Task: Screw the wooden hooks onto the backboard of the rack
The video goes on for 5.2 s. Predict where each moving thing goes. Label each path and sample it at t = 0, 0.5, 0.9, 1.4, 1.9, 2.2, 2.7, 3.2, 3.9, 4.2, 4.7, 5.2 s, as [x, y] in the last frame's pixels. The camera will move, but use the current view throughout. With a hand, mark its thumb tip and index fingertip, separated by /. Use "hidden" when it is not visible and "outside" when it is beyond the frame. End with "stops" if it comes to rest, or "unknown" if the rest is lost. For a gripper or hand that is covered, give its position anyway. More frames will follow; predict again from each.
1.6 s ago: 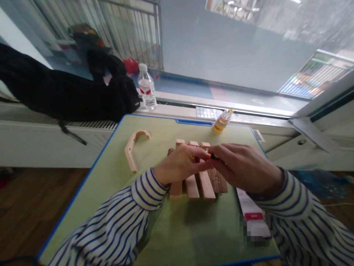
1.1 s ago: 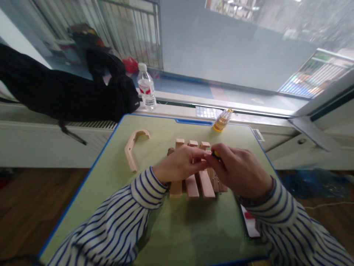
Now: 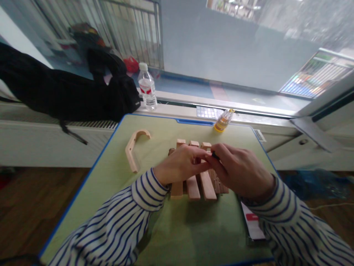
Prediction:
yellow and black screwdriver: [215, 156] [211, 163] [210, 164] [209, 164] [210, 163] [210, 164] [212, 163] [211, 161] [213, 158] hidden hidden hidden
left hand: [213, 165]/[214, 166] [200, 147]/[203, 139] [199, 146]/[201, 145] [208, 150]/[207, 144] [206, 148]/[205, 145] [198, 162]/[200, 143] [210, 204]/[208, 197] [207, 199]/[210, 196] [205, 171]/[204, 159] [211, 166]/[210, 163] [210, 166]/[206, 166] [214, 165]/[210, 169]
right hand: [211, 160]/[215, 161] [211, 159]/[215, 159] [211, 159]/[215, 160] [210, 160]/[214, 160] [211, 159]/[214, 159] [211, 158]/[216, 159] [213, 158]/[216, 159] [212, 157]/[215, 158] [212, 162]/[217, 160] [210, 163]/[212, 160] [203, 162]/[205, 158] [210, 155]/[213, 157]

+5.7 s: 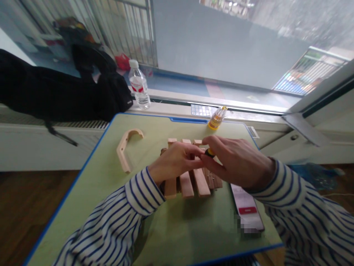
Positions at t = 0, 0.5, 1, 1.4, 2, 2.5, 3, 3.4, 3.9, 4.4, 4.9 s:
yellow and black screwdriver: [210, 153] [200, 154] [204, 154] [208, 155] [206, 154] [204, 151] [206, 154] [208, 153] stops
right hand: [203, 158]/[205, 151] [201, 161]/[204, 160] [202, 157]/[208, 160] [205, 163]/[205, 155] [206, 162]/[209, 160] [203, 155]/[208, 155] [203, 161]/[207, 158] [202, 158]/[208, 158] [202, 155]/[211, 154] [205, 159]/[207, 156] [204, 158]/[210, 158]

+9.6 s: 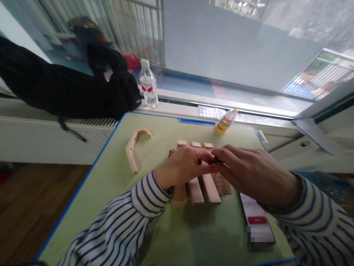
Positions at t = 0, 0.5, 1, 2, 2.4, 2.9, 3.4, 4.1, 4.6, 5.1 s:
right hand: [219, 168]/[217, 162] [216, 165]/[220, 163] [215, 161]/[223, 162] [217, 165]/[220, 164] [216, 164]/[221, 161] [222, 165]/[220, 163] [218, 167]/[221, 166] [218, 167]/[222, 163] [221, 166]/[221, 165] [218, 162]/[222, 164]

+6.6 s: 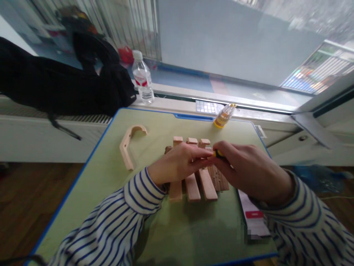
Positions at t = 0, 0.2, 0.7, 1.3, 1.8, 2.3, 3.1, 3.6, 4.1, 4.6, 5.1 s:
yellow and black screwdriver: [218, 154] [218, 151] [207, 155] [208, 160] [207, 161] [208, 163] [211, 163] [210, 154] [210, 157] [212, 157] [213, 158]
left hand: [214, 163]/[216, 164] [215, 166]/[216, 162] [213, 165]/[211, 167] [209, 165]/[208, 169] [209, 167]/[213, 167] [209, 168]/[214, 168] [208, 167]/[215, 168] [209, 164]/[210, 164] [209, 165]/[212, 165] stops
right hand: [212, 159]/[217, 157] [212, 158]/[218, 157] [211, 162]/[213, 159] [210, 159]/[217, 162] [213, 156]/[216, 159] [213, 165]/[215, 162] [213, 159]/[218, 159] [209, 155]/[213, 154] [210, 162]/[209, 157] [204, 160]/[211, 155] [209, 156]/[215, 156]

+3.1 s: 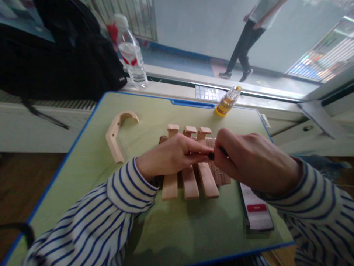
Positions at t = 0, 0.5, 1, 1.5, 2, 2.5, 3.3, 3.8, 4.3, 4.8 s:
yellow and black screwdriver: [213, 156] [211, 146] [212, 149] [214, 149] [215, 150] [220, 151] [217, 152] [217, 150] [215, 156] [219, 155]
left hand: [209, 160]/[216, 161] [209, 157]/[211, 157] [210, 159]/[214, 159] [207, 158]/[210, 161] [208, 158]/[212, 160] [211, 160]/[214, 157] [209, 159]/[208, 164] [210, 160]/[213, 158] [203, 165]/[208, 155] [196, 162]/[195, 156]
right hand: [215, 152]/[221, 151] [211, 147]/[215, 145] [211, 156]/[210, 149] [205, 153]/[213, 147] [211, 147]/[217, 148] [210, 156]/[212, 145] [210, 155]/[216, 153] [210, 153]/[215, 148] [218, 161]/[217, 161] [218, 157]/[221, 158]

